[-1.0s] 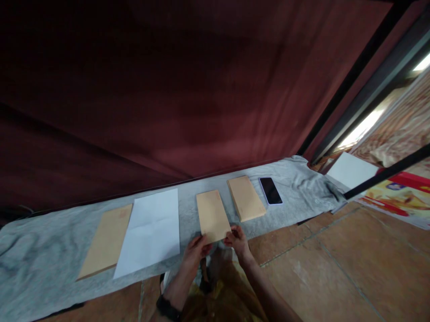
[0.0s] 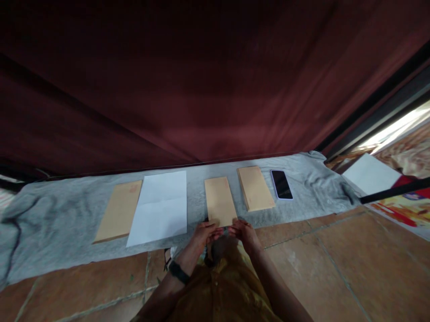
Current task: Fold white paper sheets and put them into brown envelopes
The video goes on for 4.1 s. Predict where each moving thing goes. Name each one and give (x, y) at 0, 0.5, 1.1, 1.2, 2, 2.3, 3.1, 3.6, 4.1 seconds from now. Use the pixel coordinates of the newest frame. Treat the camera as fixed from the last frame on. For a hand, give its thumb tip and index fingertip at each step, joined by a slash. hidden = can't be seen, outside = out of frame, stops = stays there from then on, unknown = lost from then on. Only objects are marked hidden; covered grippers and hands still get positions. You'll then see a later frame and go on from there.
brown envelope: (220, 201) (222, 197) (245, 186) (252, 187) (259, 186) stops
left hand: (222, 225)/(219, 226) (225, 224)/(223, 221) (243, 213)/(241, 211) (250, 211)/(248, 209) (254, 207)/(251, 203) (251, 207)/(248, 203) (251, 212)/(251, 199) (247, 209)/(249, 202) (247, 211)/(250, 204)
right hand: (233, 221)/(234, 224) (232, 222)/(232, 226) (255, 209)/(254, 215) (262, 206)/(261, 213) (270, 201)/(268, 210) (270, 201)/(267, 211) (275, 205)/(271, 203) stops

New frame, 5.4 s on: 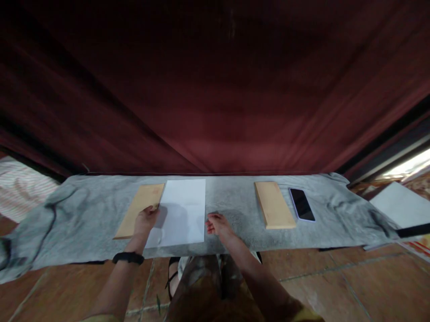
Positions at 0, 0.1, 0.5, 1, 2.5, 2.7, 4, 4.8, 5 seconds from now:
white paper sheet: (180, 212) (180, 212) (192, 216) (221, 220) (220, 219) (220, 219) (220, 232) stops
right hand: (206, 217)/(207, 218) (203, 214)/(205, 217) (216, 217)/(217, 222) (247, 220)/(244, 224) (241, 213)/(240, 215) (243, 212)/(244, 217) (246, 226)/(240, 225) (233, 234)/(226, 227) (247, 239)/(238, 229)

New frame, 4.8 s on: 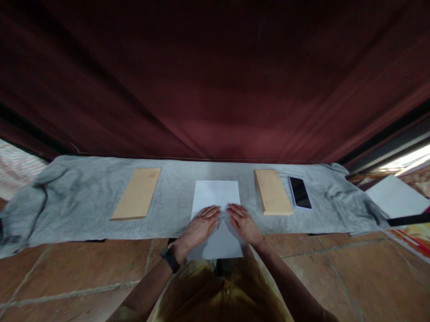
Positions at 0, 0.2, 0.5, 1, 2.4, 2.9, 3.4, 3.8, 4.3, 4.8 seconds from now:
left hand: (218, 222)/(224, 214) (199, 223)/(206, 215) (183, 234)/(197, 218) (188, 231)/(201, 217) (196, 225)/(211, 217) (198, 215)/(215, 209) (213, 213)/(222, 205) (226, 215)/(228, 202) (190, 221)/(204, 209) (194, 224)/(206, 217)
right hand: (231, 219)/(224, 211) (244, 223)/(236, 214) (251, 232)/(238, 216) (249, 231)/(239, 215) (248, 224)/(238, 214) (252, 223)/(240, 211) (251, 226)/(240, 213) (249, 229)/(238, 216) (249, 228)/(239, 216) (247, 232)/(240, 220)

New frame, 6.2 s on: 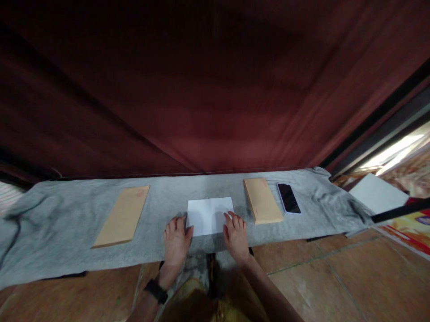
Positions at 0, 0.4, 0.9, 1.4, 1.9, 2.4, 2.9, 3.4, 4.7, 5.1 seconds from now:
left hand: (190, 226)/(186, 219) (209, 245)/(211, 228) (209, 251)/(205, 234) (204, 253)/(196, 235) (211, 255)/(205, 235) (209, 256)/(200, 236) (208, 258)/(200, 237) (207, 238)/(208, 225) (217, 249)/(216, 230) (206, 226)/(210, 214)
right hand: (226, 226)/(223, 214) (215, 243)/(209, 229) (220, 247)/(215, 232) (233, 247)/(230, 231) (224, 252)/(221, 235) (234, 249)/(232, 233) (219, 253)/(215, 237) (223, 250)/(220, 235) stops

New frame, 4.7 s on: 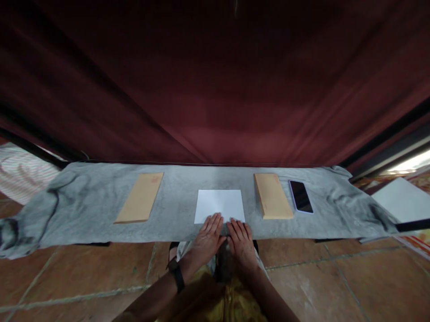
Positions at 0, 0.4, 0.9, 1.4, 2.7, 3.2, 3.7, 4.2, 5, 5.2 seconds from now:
white paper sheet: (220, 206) (220, 206) (220, 209) (217, 192) (220, 222) (220, 212) stops
left hand: (223, 237)/(224, 220) (214, 214)/(218, 204) (222, 198)/(222, 192) (217, 182)/(211, 185) (200, 230)/(206, 227) (204, 221)/(202, 226) (205, 219)/(202, 225) (205, 219)/(202, 225) (204, 219)/(203, 216) (212, 228)/(217, 217)
right hand: (231, 237)/(227, 224) (232, 238)/(228, 225) (241, 245)/(235, 227) unknown

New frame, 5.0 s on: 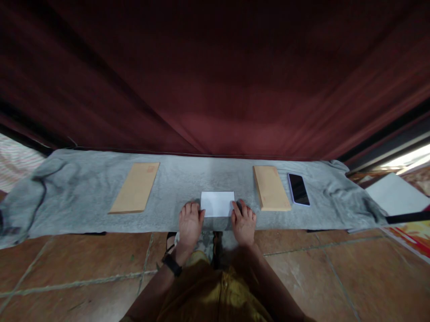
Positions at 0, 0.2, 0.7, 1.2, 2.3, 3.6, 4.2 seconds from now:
left hand: (202, 211)/(201, 208) (209, 219)/(215, 208) (228, 234)/(225, 217) (222, 234)/(212, 218) (226, 232)/(228, 216) (222, 234)/(217, 216) (219, 234)/(212, 216)

